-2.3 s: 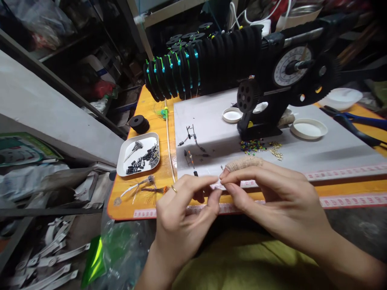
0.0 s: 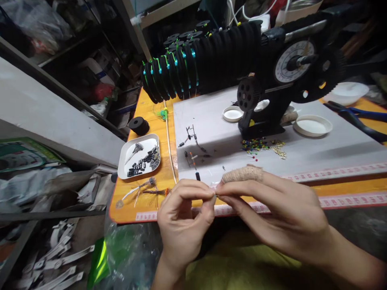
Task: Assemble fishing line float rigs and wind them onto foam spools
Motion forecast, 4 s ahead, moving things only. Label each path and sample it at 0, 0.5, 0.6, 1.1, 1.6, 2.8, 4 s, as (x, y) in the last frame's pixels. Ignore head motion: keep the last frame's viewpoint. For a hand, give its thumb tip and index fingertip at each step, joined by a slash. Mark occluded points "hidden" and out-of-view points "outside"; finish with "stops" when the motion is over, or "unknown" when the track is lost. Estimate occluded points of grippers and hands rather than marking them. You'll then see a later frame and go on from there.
fishing line rig with black float holder: (198, 176) (203, 165) (191, 168) (197, 168) (197, 168) (204, 165) (197, 180)
left hand: (212, 196)/(213, 198) (193, 197)/(199, 192) (190, 192)/(196, 190) (185, 189)/(188, 191) (182, 192)/(185, 192) (180, 190)/(184, 191) (215, 189)/(233, 198)
right hand: (232, 194)/(217, 195) (216, 192)/(211, 193) (214, 190)/(208, 191) (207, 190)/(204, 189) (205, 191)/(201, 190) (218, 188)/(211, 188) (234, 219)/(239, 229)

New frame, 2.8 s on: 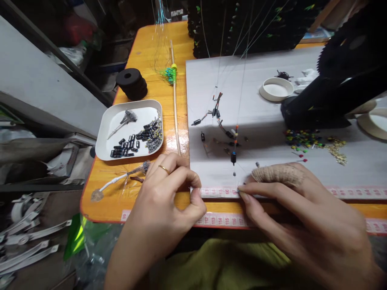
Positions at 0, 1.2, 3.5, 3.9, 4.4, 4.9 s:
fishing line rig with black float holder: (233, 157) (268, 199) (318, 183) (260, 187) (245, 185) (282, 190)
right hand: (249, 192)/(242, 193) outside unknown

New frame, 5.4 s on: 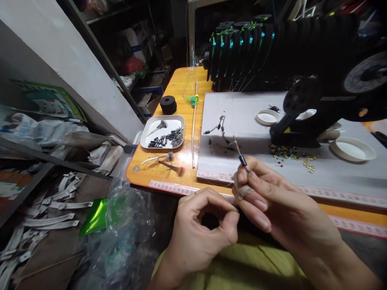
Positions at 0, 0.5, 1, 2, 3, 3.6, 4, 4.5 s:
fishing line rig with black float holder: (242, 160) (243, 160) (222, 155) (238, 143) (232, 145) (232, 145) (229, 148) (225, 150)
left hand: (236, 214)/(233, 222) (236, 212)/(235, 220) (229, 205)/(236, 210) (228, 135)/(223, 119) (216, 123)/(217, 118) (216, 129)/(211, 140) (212, 143)/(209, 143) (205, 141)/(201, 144)
right hand: (249, 174)/(248, 186) (251, 173)/(248, 184) (235, 198)/(223, 193) (257, 191)/(247, 193) (257, 194)/(248, 197) (261, 194)/(250, 198) (258, 194)/(249, 198) (257, 195)/(249, 198)

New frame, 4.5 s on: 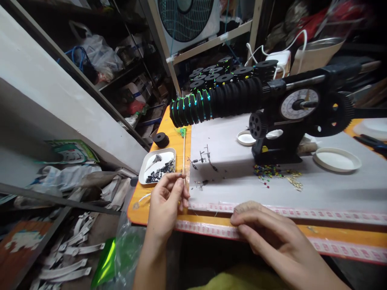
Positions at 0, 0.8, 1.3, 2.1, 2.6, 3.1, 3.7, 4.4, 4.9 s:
fishing line rig with black float holder: (204, 182) (199, 181) (203, 194) (222, 191) (219, 188) (219, 196) (209, 189) (222, 192) (217, 190)
left hand: (184, 177)/(184, 178) (162, 185)/(170, 185) (210, 223)/(223, 235) (216, 238)/(229, 250) (218, 244)/(231, 254) unknown
right hand: (240, 226)/(234, 230) (211, 190)/(203, 185) (209, 201)/(200, 196) (221, 198)/(219, 203) (232, 258)/(211, 242) (246, 240)/(243, 245) (265, 242)/(262, 246) outside unknown

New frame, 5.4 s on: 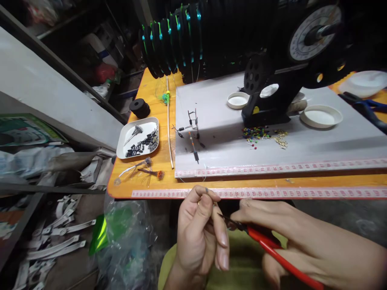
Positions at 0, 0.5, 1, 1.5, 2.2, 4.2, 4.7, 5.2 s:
fishing line rig with black float holder: (196, 155) (198, 156) (197, 157) (201, 159) (206, 140) hidden hidden (209, 164)
red-handled scissors: (261, 240) (259, 230) hidden hidden hidden hidden hidden hidden
left hand: (206, 195)/(216, 200) (207, 193)/(217, 201) (205, 193)/(215, 203) (217, 206)/(225, 215) (218, 199)/(222, 214) (131, 147)/(139, 149) (144, 147)/(147, 153) (150, 150)/(148, 149)
right hand: (253, 264)/(226, 229) (242, 240)/(230, 237) unknown

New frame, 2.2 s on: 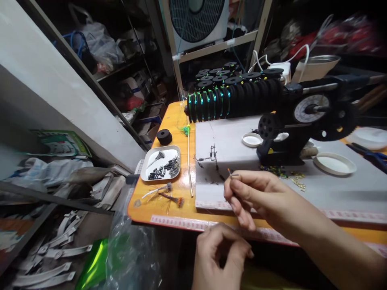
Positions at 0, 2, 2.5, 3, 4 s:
fishing line rig with black float holder: (231, 175) hidden hidden (233, 197) (233, 206)
small metal swivel: hidden hidden hidden (179, 172) (232, 239)
left hand: (242, 235)/(247, 253) (159, 171)/(164, 173) (167, 171)/(169, 177) (178, 176)/(176, 176) (233, 237)/(223, 217)

